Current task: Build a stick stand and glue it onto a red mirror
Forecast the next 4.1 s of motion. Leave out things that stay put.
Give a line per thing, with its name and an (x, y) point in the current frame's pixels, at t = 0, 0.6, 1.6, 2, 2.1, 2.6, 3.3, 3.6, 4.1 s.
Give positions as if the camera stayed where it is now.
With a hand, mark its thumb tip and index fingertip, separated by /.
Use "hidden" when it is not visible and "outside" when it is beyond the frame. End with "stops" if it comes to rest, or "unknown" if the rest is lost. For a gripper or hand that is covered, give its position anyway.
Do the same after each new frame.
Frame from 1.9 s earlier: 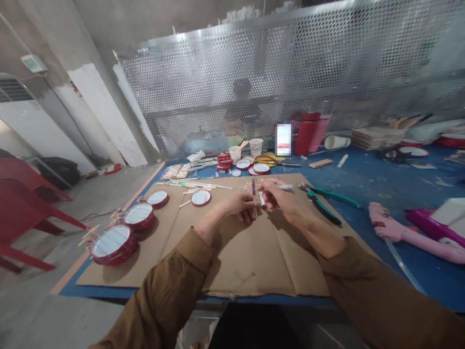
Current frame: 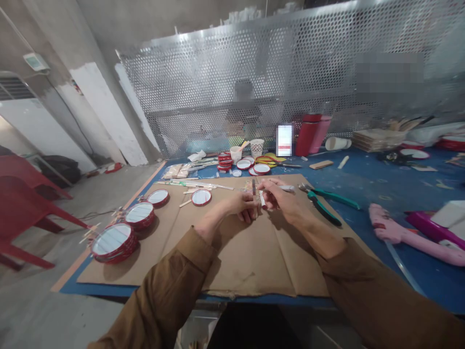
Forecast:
slim white pen-like tool: (286, 188) (286, 188) (286, 188) (284, 188) (283, 188) (285, 188) (278, 192) stops

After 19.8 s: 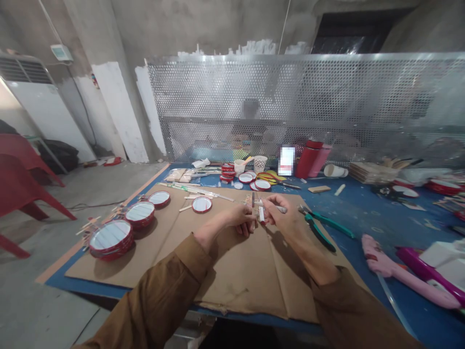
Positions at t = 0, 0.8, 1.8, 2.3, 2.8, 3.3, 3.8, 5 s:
slim white pen-like tool: (280, 208) (289, 199) (288, 201) (281, 194) (291, 194) (291, 193) (293, 194) (286, 199)
right hand: (264, 199)/(266, 206) (276, 195)/(277, 194) (279, 189)/(277, 193) (275, 184)/(273, 190) (286, 181)/(281, 189) (283, 183)/(281, 190) (286, 181)/(282, 191) (269, 187)/(269, 194)

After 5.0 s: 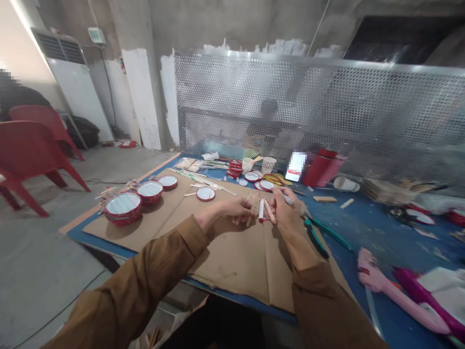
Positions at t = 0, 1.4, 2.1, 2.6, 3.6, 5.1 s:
thin dark flat stick: hidden (253, 199) (253, 200) (253, 200) (254, 199) (241, 219)
slim white pen-like tool: (288, 200) (284, 199) (281, 200) (282, 200) (283, 200) (288, 222)
left hand: (256, 215)/(252, 219) (255, 215)/(253, 220) (253, 214)/(253, 221) (254, 215)/(253, 220) (256, 216)/(253, 221) (242, 236)/(246, 241)
right hand: (273, 186)/(272, 193) (269, 186)/(262, 196) (265, 187)/(260, 197) (266, 187)/(261, 196) (265, 187)/(261, 196) (275, 203)/(270, 211)

